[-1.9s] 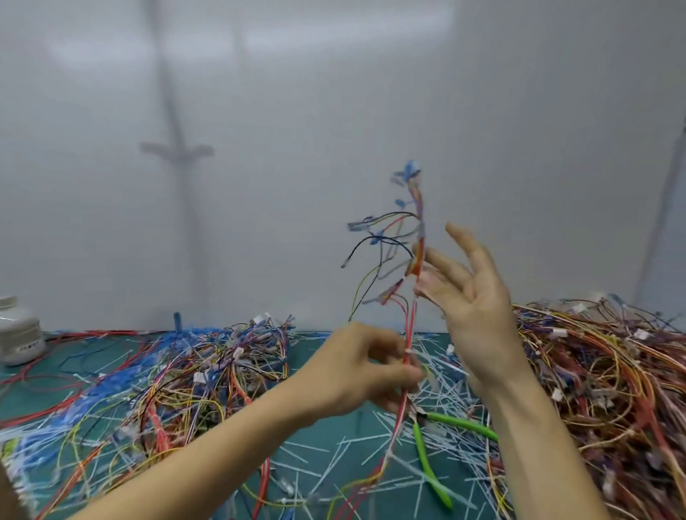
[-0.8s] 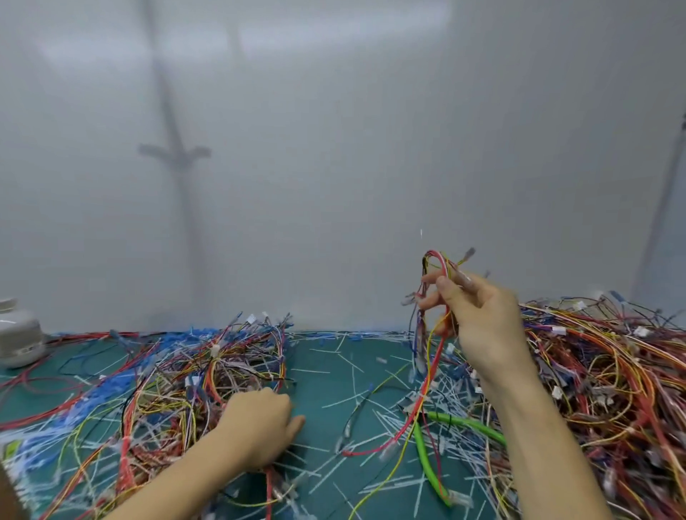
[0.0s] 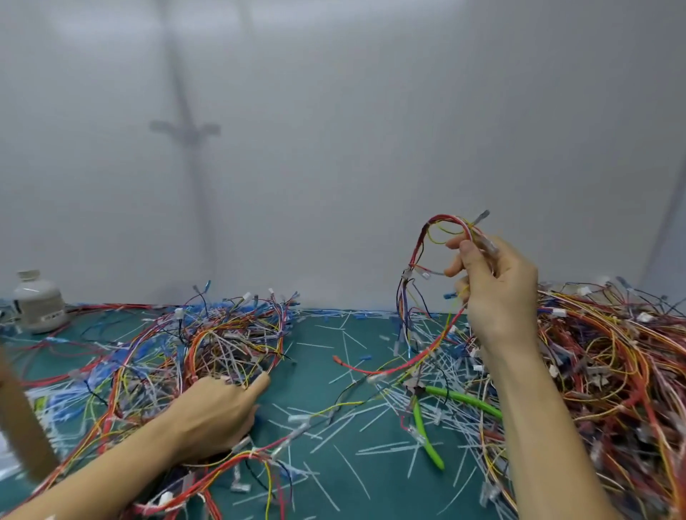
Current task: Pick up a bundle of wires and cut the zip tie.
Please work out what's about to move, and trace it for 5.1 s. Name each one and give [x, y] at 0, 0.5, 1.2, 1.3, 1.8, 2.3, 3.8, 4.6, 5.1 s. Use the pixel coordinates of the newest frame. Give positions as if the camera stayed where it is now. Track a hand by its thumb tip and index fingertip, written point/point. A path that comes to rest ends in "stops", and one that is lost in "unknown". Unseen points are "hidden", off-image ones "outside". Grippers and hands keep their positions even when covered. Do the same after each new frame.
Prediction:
multicolored wire harness with blue connectors: [467, 277] [460, 281] [375, 321] [363, 327] [340, 323] [413, 308] [415, 306] [383, 315] [335, 309]
loose heap of multicolored wire harnesses: [193, 386] [184, 402] [167, 390] stops
left hand: [254, 413]/[259, 390] [242, 435]/[250, 412] [333, 250]/[376, 299] [343, 260]/[383, 299] [365, 283]/[368, 241] [353, 292]/[361, 288] [341, 327]/[340, 322] [387, 329]/[391, 323] [331, 261]/[330, 252]
right hand: [469, 238]/[449, 240] [462, 233]/[442, 236] [355, 295]/[349, 301] [347, 319]/[353, 328] [398, 256]/[392, 278] [401, 263]/[391, 254] [430, 237]/[412, 234] [390, 252]/[385, 245] [327, 325]/[330, 305]

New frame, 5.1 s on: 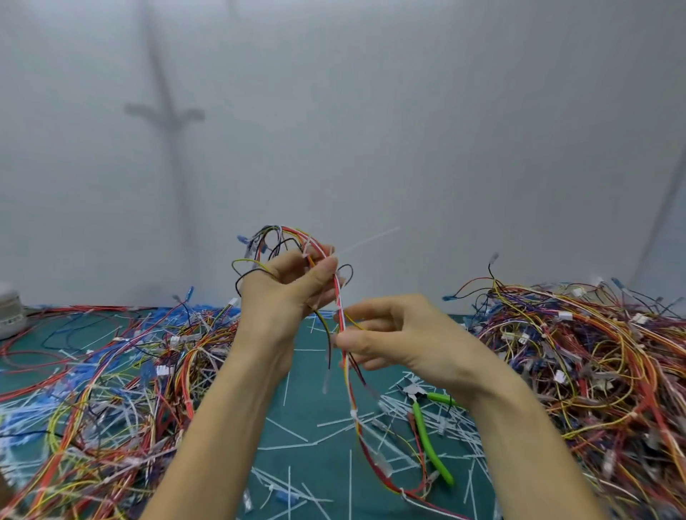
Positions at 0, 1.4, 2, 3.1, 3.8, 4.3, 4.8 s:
multicolored wire harness with blue connectors: [341, 316] [321, 287] [357, 261] [412, 301] [365, 304] [378, 313] [341, 320]
left hand: [334, 263]/[333, 253] [304, 255]/[311, 240] [283, 237]/[318, 235] [344, 319]/[364, 290] [371, 274]/[365, 243] [390, 276]/[382, 271] [335, 256]/[343, 257]
right hand: [333, 335]/[335, 312] [359, 319]/[347, 321] [378, 283]/[363, 287] [404, 269]/[390, 275] [407, 277]/[386, 272] [385, 269]/[381, 275] [436, 393]/[433, 377]

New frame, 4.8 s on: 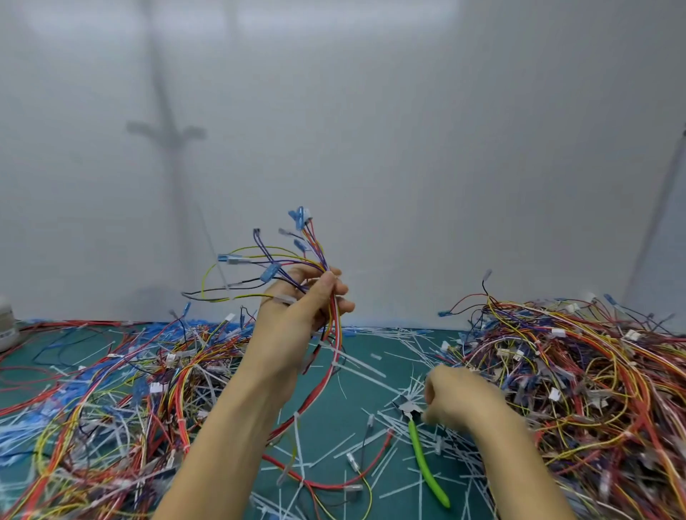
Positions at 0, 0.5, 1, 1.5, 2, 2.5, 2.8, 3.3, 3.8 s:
multicolored wire harness with blue connectors: [336, 338] [334, 333] [336, 332] [341, 332] [348, 333] [355, 335] [354, 334] [359, 336] [396, 335]
green-handled wire cutters: [418, 433] [402, 384] [449, 306] [403, 325] [388, 321] [391, 324] [392, 326] [403, 318] [435, 304]
left hand: [331, 274]/[338, 274] [325, 271]/[334, 272] [324, 268]/[330, 273] [330, 271]/[334, 266] [339, 274]/[341, 268] [346, 281]/[352, 275] [350, 281]/[353, 277] [340, 269]/[373, 267] [380, 323]/[386, 313]
right hand: [432, 411]/[429, 395] [402, 365]/[406, 357] [421, 279]/[416, 272] [364, 311]/[391, 320] [366, 297]/[362, 337] [362, 297]/[377, 348] [359, 299]/[365, 343] [351, 309]/[361, 313] [392, 294]/[396, 288]

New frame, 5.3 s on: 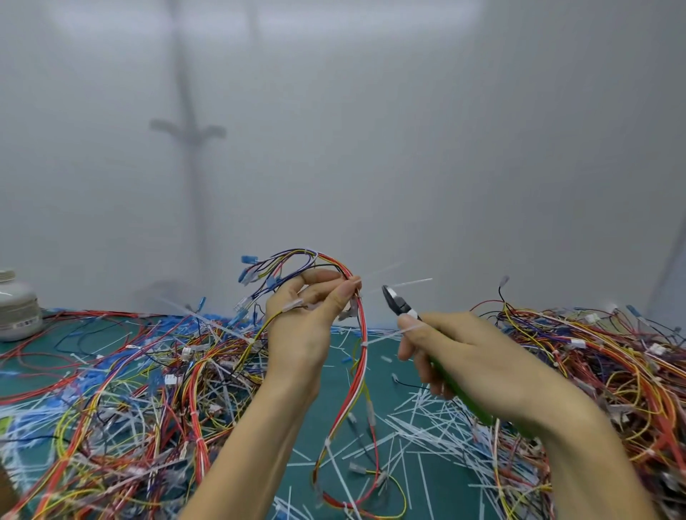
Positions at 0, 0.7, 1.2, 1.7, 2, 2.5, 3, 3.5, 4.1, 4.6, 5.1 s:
multicolored wire harness with blue connectors: [361, 327] [372, 329] [362, 328] [371, 330] [370, 330] [361, 325] [364, 326] [358, 325] [365, 327] [377, 322] [369, 319]
green-handled wire cutters: [429, 345] [407, 340] [421, 337] [435, 310] [429, 310] [413, 340] [403, 337] [412, 342] [400, 317] [422, 318] [417, 358]
left hand: [356, 283]/[343, 279] [366, 286]/[358, 281] [364, 279]/[344, 273] [386, 305]/[371, 275] [388, 303]/[370, 274] [370, 299]/[342, 273] [370, 299]/[348, 274] [359, 291]/[344, 274] [346, 273]/[336, 261] [386, 290]/[349, 242] [371, 292]/[323, 250]
right hand: [400, 312]/[403, 359] [379, 296]/[386, 352] [401, 279]/[388, 331] [393, 297]/[391, 299] [390, 285]/[389, 297] [391, 301]/[390, 349] [382, 302]/[389, 351] [388, 288]/[385, 347] [358, 307]/[371, 325] [395, 287]/[382, 301] [372, 311]/[375, 353]

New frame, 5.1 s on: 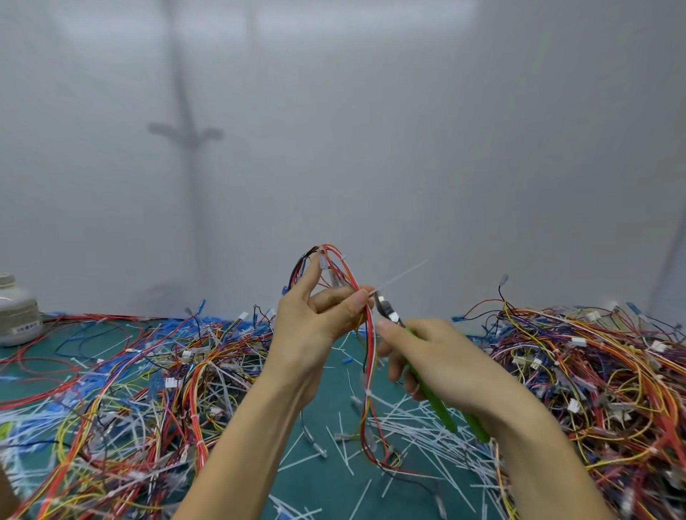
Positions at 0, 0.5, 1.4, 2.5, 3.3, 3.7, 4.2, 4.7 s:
multicolored wire harness with blue connectors: [369, 319] [365, 319] [370, 321] [344, 325] [353, 328] [383, 318] [365, 304] [357, 300]
green-handled wire cutters: [417, 358] [400, 338] [404, 338] [420, 321] [395, 321] [439, 308] [422, 361] [407, 339]
left hand: [370, 293]/[323, 251] [363, 289]/[321, 255] [369, 293]/[334, 255] [373, 289]/[361, 267] [360, 291]/[326, 266] [390, 318]/[339, 252] [374, 304]/[306, 244] [365, 297]/[302, 243]
right hand: [372, 312]/[375, 354] [382, 303]/[384, 355] [385, 301]/[390, 362] [375, 308]/[379, 317] [349, 323]/[364, 328] [398, 290]/[403, 291] [388, 310]/[387, 362] [388, 303]/[401, 356]

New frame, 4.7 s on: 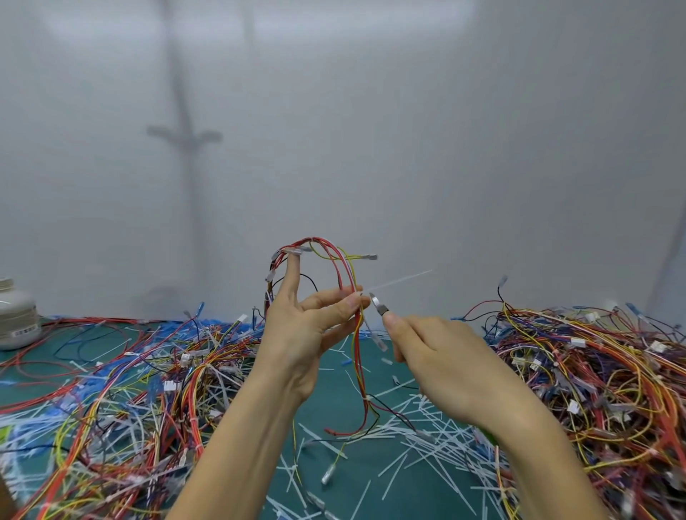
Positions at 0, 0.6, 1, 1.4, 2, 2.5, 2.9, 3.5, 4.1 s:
multicolored wire harness with blue connectors: [356, 302] [361, 302] [364, 304] [363, 305] [350, 317] [373, 321] [409, 331] [405, 357] [394, 369]
green-handled wire cutters: [405, 341] [402, 339] [403, 334] [403, 335] [413, 337] [418, 329] [447, 324] [435, 338] [416, 354]
left hand: [364, 299]/[300, 245] [368, 300]/[307, 245] [372, 301]/[313, 244] [374, 300]/[320, 246] [341, 282]/[298, 258] [341, 276]/[350, 274] [317, 405]/[284, 406] [288, 458]/[274, 450] [340, 306]/[355, 308]
right hand: [386, 305]/[400, 358] [384, 304]/[392, 356] [386, 295]/[392, 352] [384, 294]/[394, 354] [356, 339]/[381, 345] [374, 342]/[384, 341] [400, 327]/[412, 329] [399, 350]/[411, 357] [390, 374]/[403, 370]

